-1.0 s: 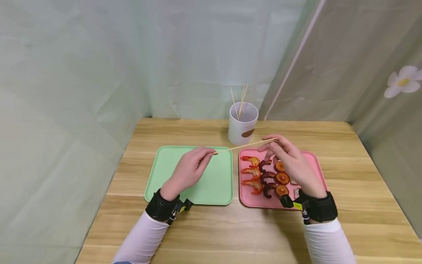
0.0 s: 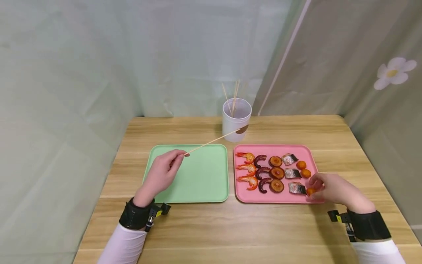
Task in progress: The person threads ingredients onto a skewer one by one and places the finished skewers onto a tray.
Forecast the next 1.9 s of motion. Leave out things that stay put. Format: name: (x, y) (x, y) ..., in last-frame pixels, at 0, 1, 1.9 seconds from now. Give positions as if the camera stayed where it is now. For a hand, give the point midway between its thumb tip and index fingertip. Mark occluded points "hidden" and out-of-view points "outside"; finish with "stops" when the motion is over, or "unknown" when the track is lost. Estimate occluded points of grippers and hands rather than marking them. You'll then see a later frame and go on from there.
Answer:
thin bamboo skewer: (216, 139) (218, 145) (224, 147)
orange meatball: (310, 191) (299, 161) (261, 137)
right hand: (303, 192) (287, 163) (256, 132)

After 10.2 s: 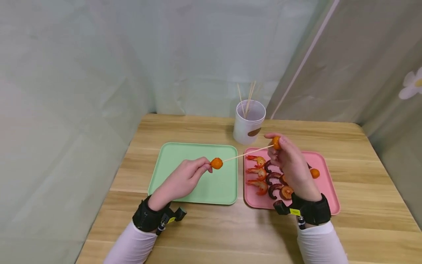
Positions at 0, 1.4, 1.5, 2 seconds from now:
orange meatball: (277, 142) (266, 147) (266, 147) hidden
right hand: (266, 138) (251, 147) (251, 147) unknown

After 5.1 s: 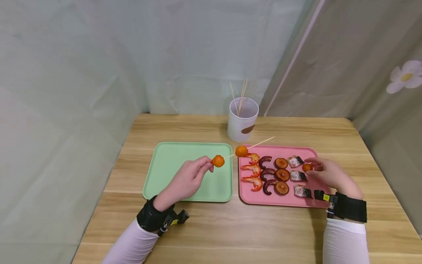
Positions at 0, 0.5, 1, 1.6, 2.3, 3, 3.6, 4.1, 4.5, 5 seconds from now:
thin bamboo skewer: (241, 151) (240, 149) (238, 147) (237, 146) (235, 144) (240, 154) (240, 155) (240, 156) (239, 158) (243, 161)
orange meatball: (218, 161) (217, 160) (215, 158) (214, 157) (211, 156) (214, 163) (215, 164) (214, 163) (214, 164) (217, 168)
orange meatball: (241, 151) (240, 149) (238, 147) (236, 147) (234, 144) (239, 154) (239, 156) (238, 156) (238, 158) (242, 161)
orange meatball: (307, 167) (308, 167) (312, 166) (310, 154) (286, 147) (281, 143) (276, 144) (272, 146) (268, 150) (272, 152)
right hand: (299, 166) (297, 169) (301, 167) (299, 153) (272, 148) (272, 141) (267, 142) (261, 145) (255, 152) (257, 154)

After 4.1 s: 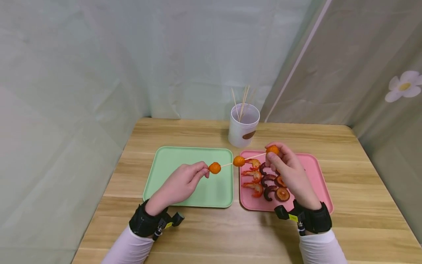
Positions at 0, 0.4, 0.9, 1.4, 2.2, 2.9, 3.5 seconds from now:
thin bamboo skewer: (241, 161) (240, 163) (244, 166) (245, 166) (237, 153) (192, 145) hidden
orange meatball: (215, 168) (215, 169) (218, 172) (219, 173) (214, 164) (179, 161) hidden
orange meatball: (239, 161) (239, 163) (243, 166) (244, 166) (237, 153) (194, 143) hidden
orange meatball: (273, 151) (269, 155) (273, 157) (273, 158) (262, 140) (207, 126) hidden
left hand: (201, 175) (200, 175) (204, 180) (206, 180) (202, 173) (170, 172) unknown
right hand: (262, 151) (256, 157) (258, 160) (258, 160) (257, 147) (265, 140) unknown

